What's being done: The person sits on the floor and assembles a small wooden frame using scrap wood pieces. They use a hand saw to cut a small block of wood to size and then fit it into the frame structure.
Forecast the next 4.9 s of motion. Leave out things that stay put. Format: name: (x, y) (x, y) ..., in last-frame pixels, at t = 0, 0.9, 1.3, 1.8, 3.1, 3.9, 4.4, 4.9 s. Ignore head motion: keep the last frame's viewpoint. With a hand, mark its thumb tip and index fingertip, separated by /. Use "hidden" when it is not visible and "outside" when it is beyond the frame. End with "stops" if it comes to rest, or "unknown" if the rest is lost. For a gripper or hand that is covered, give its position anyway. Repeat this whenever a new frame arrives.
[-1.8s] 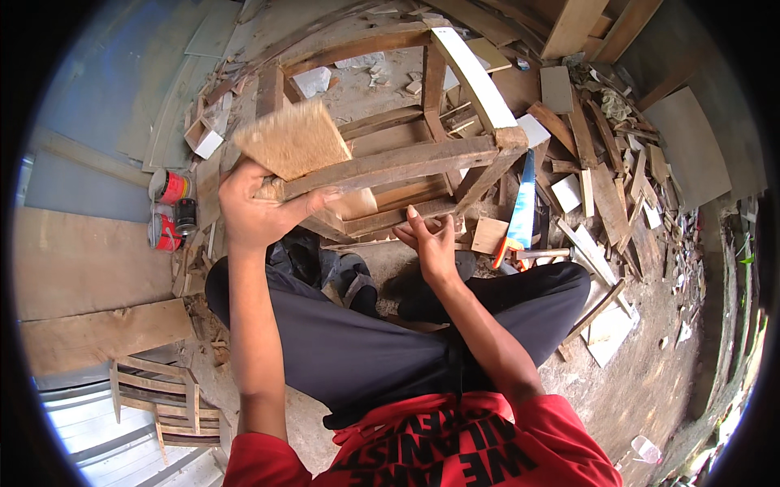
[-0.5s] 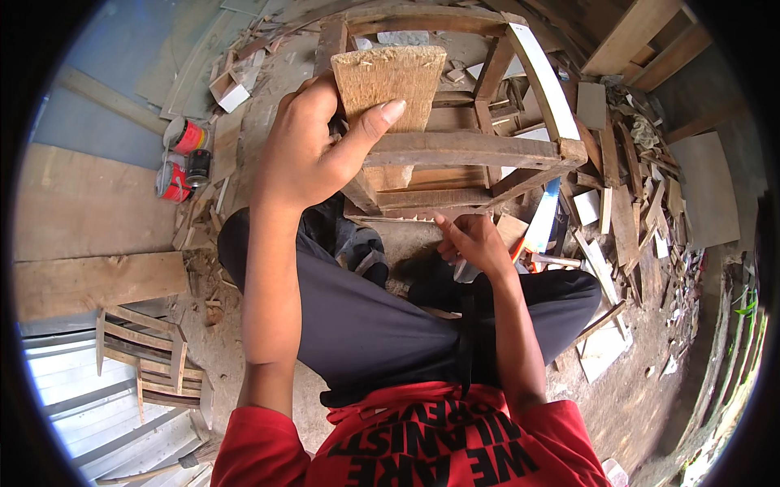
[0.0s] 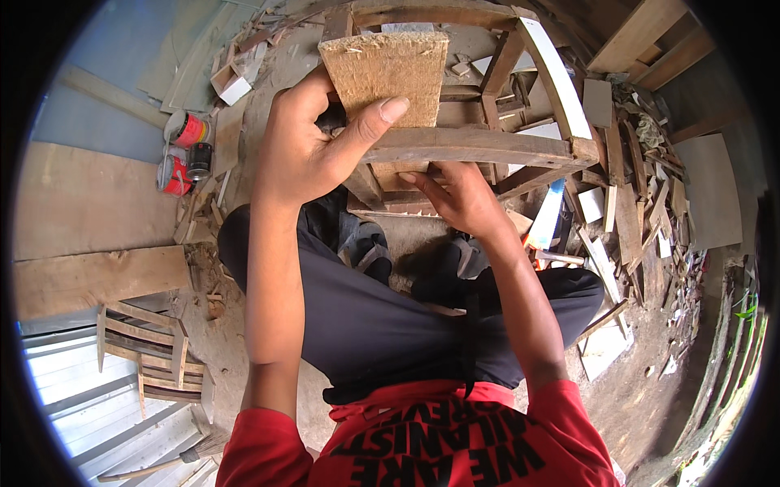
small wooden stool frame: (457, 116) (459, 124) (451, 124) (439, 113) (439, 113) (439, 113) (439, 113) (433, 112)
light wooden plank: (390, 103) (389, 114) (387, 109) (391, 106) (391, 106) (391, 106) (391, 106) (372, 114)
left hand: (398, 111)/(386, 82) (403, 159)/(369, 97) (300, 166)/(275, 128) (285, 216)/(284, 217) (316, 211)/(316, 213) (359, 248)/(361, 243) (400, 265)/(393, 238) (397, 170)/(371, 120)
right hand: (414, 180)/(410, 151) (399, 189)/(400, 168) (397, 203)/(407, 159) (408, 277)/(413, 269) (420, 267)/(427, 263) (377, 272)/(369, 239) (491, 258)/(473, 248) (467, 209)/(454, 210)

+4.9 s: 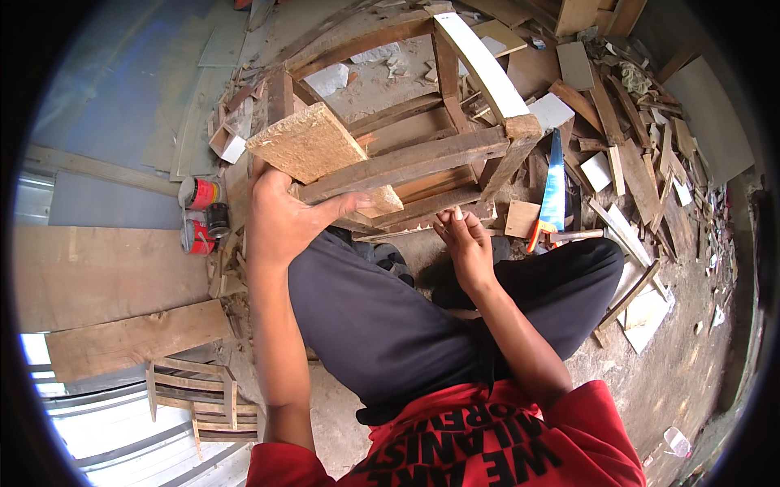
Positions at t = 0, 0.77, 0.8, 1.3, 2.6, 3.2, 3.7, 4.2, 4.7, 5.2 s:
small wooden stool frame: (396, 131) (416, 102) (420, 98) (413, 138) (395, 139) (394, 135) (402, 134) stops
light wooden plank: (327, 156) (313, 138) (314, 139) (377, 177) (373, 182) (369, 181) (366, 175) (360, 176) stops
left hand: (363, 198)/(332, 160) (308, 133)/(286, 117) (295, 124)/(276, 106) (333, 177)/(331, 175) (311, 206)/(326, 193) (337, 201)/(340, 201) (339, 192)/(342, 188) (343, 189)/(348, 186) stops
right hand: (459, 213)/(448, 217) (536, 149)/(516, 152) (544, 133)/(524, 138) (481, 104)/(479, 116) (463, 102)/(469, 95) (491, 82)/(479, 93) (407, 140)/(389, 124) (362, 161)/(354, 153) (360, 163)/(356, 159) (357, 155)/(348, 150)

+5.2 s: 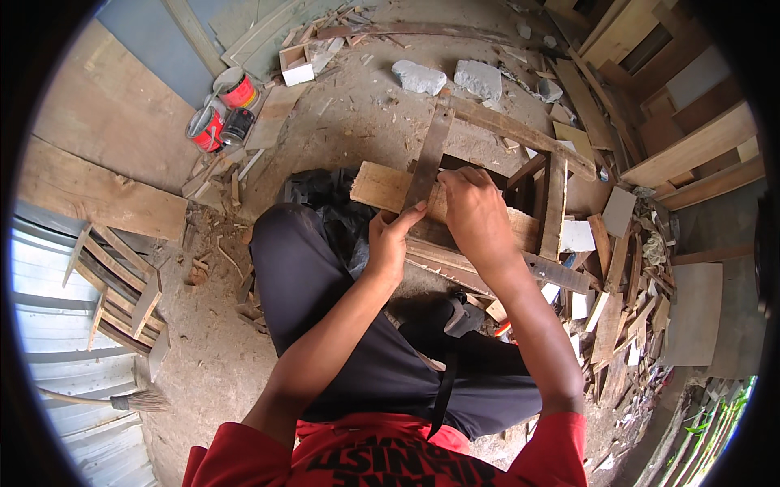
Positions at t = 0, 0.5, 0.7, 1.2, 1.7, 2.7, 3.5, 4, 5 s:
right hand: (453, 187)/(448, 177) (450, 208)/(442, 197) (445, 218)/(437, 210) (452, 186)/(449, 176) (448, 208)/(441, 199) (448, 200)/(442, 190) (454, 186)/(449, 178) (441, 218)/(435, 211) (457, 193)/(454, 184)

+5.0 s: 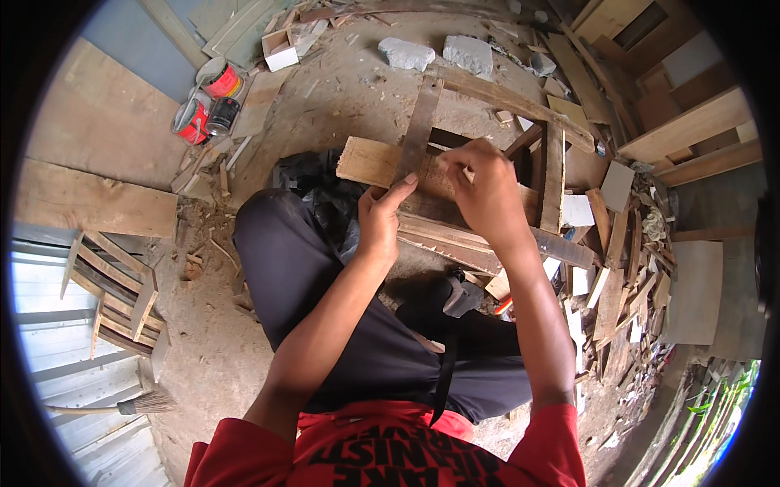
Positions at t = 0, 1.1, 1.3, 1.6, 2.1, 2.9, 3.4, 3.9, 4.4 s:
light wooden plank: (435, 178) (429, 176) (426, 174) (434, 176) (433, 174) (433, 174) (432, 174) (405, 165) (248, 157)
left hand: (410, 176)/(408, 178) (412, 176)/(411, 180) (413, 176)/(413, 181) (412, 175)/(411, 180) (412, 180)/(413, 187) (409, 177)/(408, 182) (412, 178)/(413, 181) (347, 162)/(366, 165) (188, 216)/(209, 178)
right hand: (449, 167)/(445, 157) (441, 161)/(436, 157) (438, 181)/(433, 173) (452, 153)/(448, 147) (436, 191)/(429, 186) (446, 155)/(440, 150) (434, 192)/(430, 187) (477, 215)/(469, 211) (379, 273)/(386, 238)

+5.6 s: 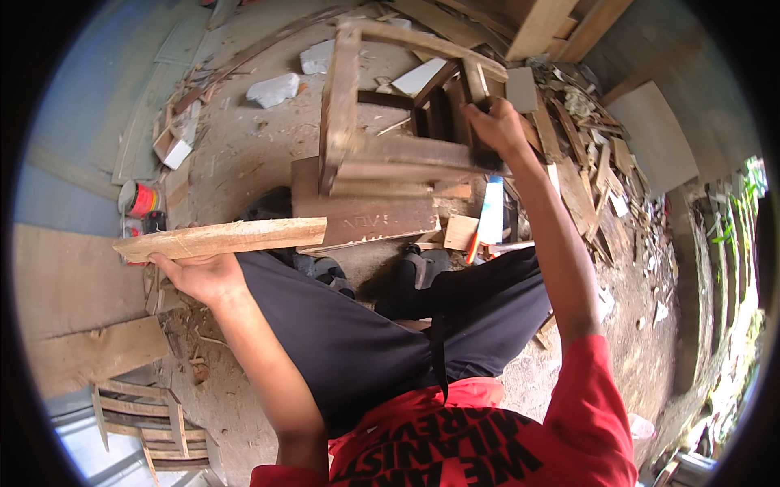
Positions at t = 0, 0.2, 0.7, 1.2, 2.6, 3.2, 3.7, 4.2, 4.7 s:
small wooden stool frame: (408, 112) (492, 105) (574, 198) (575, 208) stops
light wooden plank: (225, 237) (231, 222) (377, 176) (406, 193) (418, 191) stops
hand saw with orange handle: (490, 217) (490, 217) (490, 217) (490, 217) (471, 215) (453, 228) stops
left hand: (154, 262)/(162, 226) (166, 227)/(174, 200) (391, 144)/(382, 140) (423, 177)/(413, 155) (428, 204)/(417, 174) (422, 212)/(418, 184) (419, 210)/(422, 195) (429, 216)/(424, 192) (422, 215)/(415, 184)
right hand: (464, 106)/(483, 114) (535, 121)/(545, 133) (588, 218)/(598, 236) (493, 246)/(504, 235) (479, 278)/(471, 278) (472, 280)/(463, 282) (473, 293)/(464, 298) (475, 293)/(465, 297) (479, 289)/(467, 296)

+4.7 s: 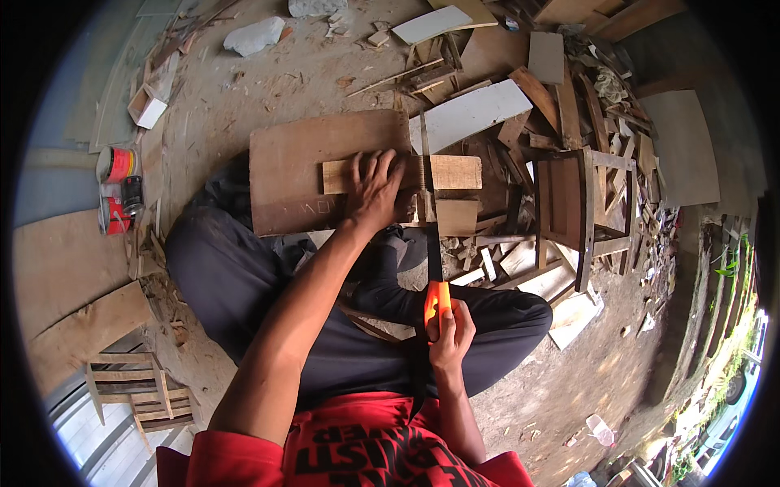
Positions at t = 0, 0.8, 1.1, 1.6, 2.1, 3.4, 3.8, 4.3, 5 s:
hand saw with orange handle: (433, 237) (431, 215) (433, 240) (434, 234) (438, 235) (433, 188) (433, 182) (434, 205) (431, 156)
left hand: (403, 196)/(398, 159) (395, 189)/(397, 159) (408, 191)/(402, 157) (411, 192)/(401, 160) (416, 180)/(398, 146) (405, 194)/(396, 157) (410, 189)/(402, 152) (413, 187)/(402, 150) (404, 189)/(398, 153)
right hand: (451, 307)/(437, 307) (449, 276)/(438, 280) (454, 313)/(440, 313) (455, 308)/(441, 309) (437, 318)/(450, 299) (439, 261)/(442, 266) (443, 254)/(443, 259) (441, 278)/(443, 281) (435, 221)/(438, 229)

